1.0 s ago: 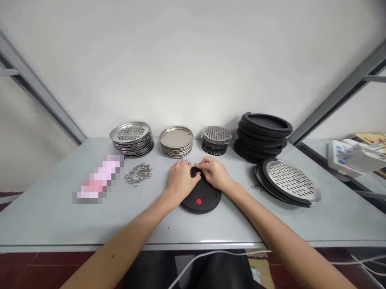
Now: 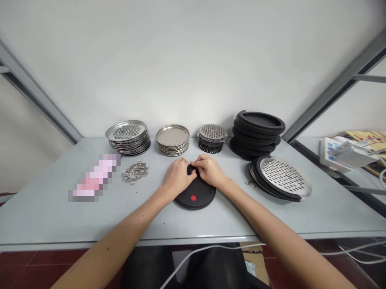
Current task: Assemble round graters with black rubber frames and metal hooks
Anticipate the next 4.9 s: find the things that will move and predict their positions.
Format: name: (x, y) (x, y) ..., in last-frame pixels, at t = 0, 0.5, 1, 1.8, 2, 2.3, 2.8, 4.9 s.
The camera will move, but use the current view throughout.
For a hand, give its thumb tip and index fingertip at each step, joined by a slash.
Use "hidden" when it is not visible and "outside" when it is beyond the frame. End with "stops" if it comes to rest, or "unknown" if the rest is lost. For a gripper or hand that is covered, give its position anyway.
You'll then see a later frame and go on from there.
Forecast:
round grater with black rubber frame and hook: (194, 186) (194, 186) (194, 187) (194, 189) (195, 188) (193, 185) (190, 185) (184, 163)
left hand: (193, 169)/(191, 171) (193, 170)/(191, 169) (194, 170)/(192, 167) (194, 170)/(195, 164) (194, 170)/(196, 164) (192, 168)/(192, 164) (190, 168)/(188, 158) (163, 151)/(177, 157)
right hand: (194, 164)/(189, 168) (195, 164)/(190, 167) (195, 165)/(190, 168) (199, 163)/(193, 163) (197, 163)/(194, 163) (200, 157)/(196, 159) (201, 157)/(198, 158) (199, 163)/(194, 159)

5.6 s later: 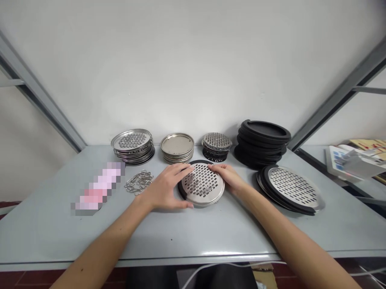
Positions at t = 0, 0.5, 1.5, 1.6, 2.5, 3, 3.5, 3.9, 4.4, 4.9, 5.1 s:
round grater with black rubber frame and hook: (201, 183) (199, 187) (195, 177) (194, 174) (193, 175) (201, 173) (201, 173) (204, 176) (204, 177) (297, 174) (303, 180)
left hand: (193, 208)/(196, 168) (189, 212)/(196, 175) (188, 190)/(187, 170) (186, 184)/(186, 170) (186, 189)/(186, 160) (182, 176)/(186, 163) (182, 175)/(187, 167) (181, 177)/(186, 168) (182, 181)/(185, 166) (183, 179)/(185, 171) (183, 179)/(185, 172)
right hand: (206, 166)/(208, 173) (208, 170)/(212, 178) (207, 198)/(198, 170) (213, 176)/(203, 164) (206, 181)/(204, 171) (209, 181)/(210, 173) (210, 179)/(206, 169) (208, 184)/(203, 170) (216, 184)/(208, 174) (317, 191)/(316, 181) (319, 196)/(318, 187)

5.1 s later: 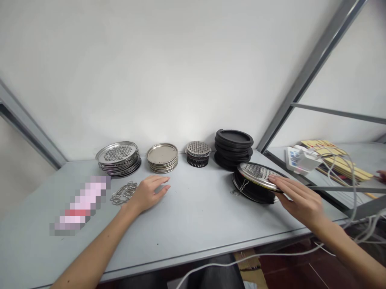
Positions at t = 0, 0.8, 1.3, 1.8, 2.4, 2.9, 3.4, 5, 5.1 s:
left hand: (168, 186)/(170, 180) (168, 188)/(172, 183) (169, 189)/(172, 185) (169, 190)/(173, 187) stops
right hand: (274, 188)/(271, 181) (270, 199)/(268, 186) (262, 195)/(263, 178) (262, 194)/(263, 178) (263, 190)/(267, 177) (262, 198)/(269, 179) (264, 198)/(271, 181) (271, 193)/(282, 177) (280, 188)/(288, 174)

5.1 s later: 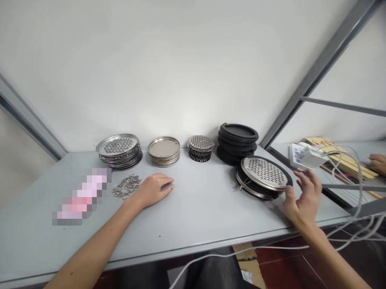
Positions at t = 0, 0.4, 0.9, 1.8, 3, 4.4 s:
plain round steel tray: (164, 147) (164, 147) (164, 147) (164, 147) (163, 148) (177, 172)
left hand: (173, 186)/(175, 183) (171, 183)/(173, 180) (167, 178)/(171, 176) (160, 167)/(161, 154) (155, 157)/(159, 155) (167, 184)/(173, 182)
right hand: (284, 185)/(294, 171) (205, 173)/(199, 166) (183, 172)/(180, 165) (187, 165)/(185, 158) (180, 171)/(177, 159) (183, 185)/(178, 184)

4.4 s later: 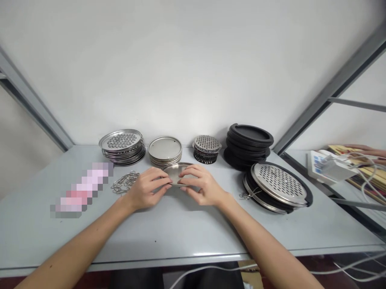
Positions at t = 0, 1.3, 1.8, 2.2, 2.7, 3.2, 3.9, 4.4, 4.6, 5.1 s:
plain round steel tray: (179, 173) (177, 177) (182, 181) (184, 178) stops
spiked perforated metal disc: (207, 144) (207, 144) (207, 144) (207, 144) (207, 144) (207, 142) (208, 142) (197, 144) (187, 165) (183, 167)
left hand: (167, 185)/(173, 184) (170, 191)/(174, 192) (178, 198)/(180, 199) (177, 197)/(187, 191) (177, 198)/(187, 191) (178, 198)/(186, 190) (178, 198)/(186, 188) (174, 186)/(180, 179) (171, 181)/(176, 175) (167, 173)/(168, 167)
right hand: (184, 188)/(179, 186) (193, 175)/(191, 177) (204, 163)/(204, 155) (204, 164)/(208, 150) (203, 165)/(208, 150) (205, 163)/(209, 146) (209, 160)/(209, 147) (210, 159)/(206, 150) (210, 164)/(202, 164) (204, 169)/(197, 170)

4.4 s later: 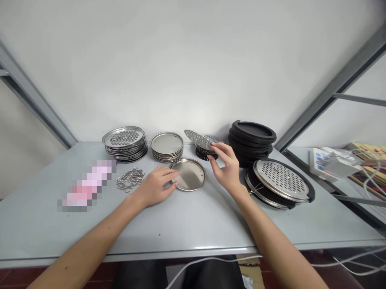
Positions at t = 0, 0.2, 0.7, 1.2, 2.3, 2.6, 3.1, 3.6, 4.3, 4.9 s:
spiked perforated metal disc: (200, 140) (189, 162) (186, 163) (184, 163) (186, 160) (186, 161) (185, 162) (185, 161) (185, 164) (183, 165)
left hand: (177, 182)/(182, 175) (173, 177)/(178, 171) (169, 170)/(170, 163) (165, 168)/(168, 167) (163, 164)/(165, 162) (165, 168)/(168, 165) stops
right hand: (212, 156)/(208, 146) (212, 160)/(204, 160) (206, 165)/(200, 166) (205, 167)/(202, 168) (209, 162)/(205, 161) (208, 162)/(205, 162) (207, 164)/(203, 163) (206, 165)/(202, 163) (205, 166)/(200, 165) (204, 168)/(198, 168)

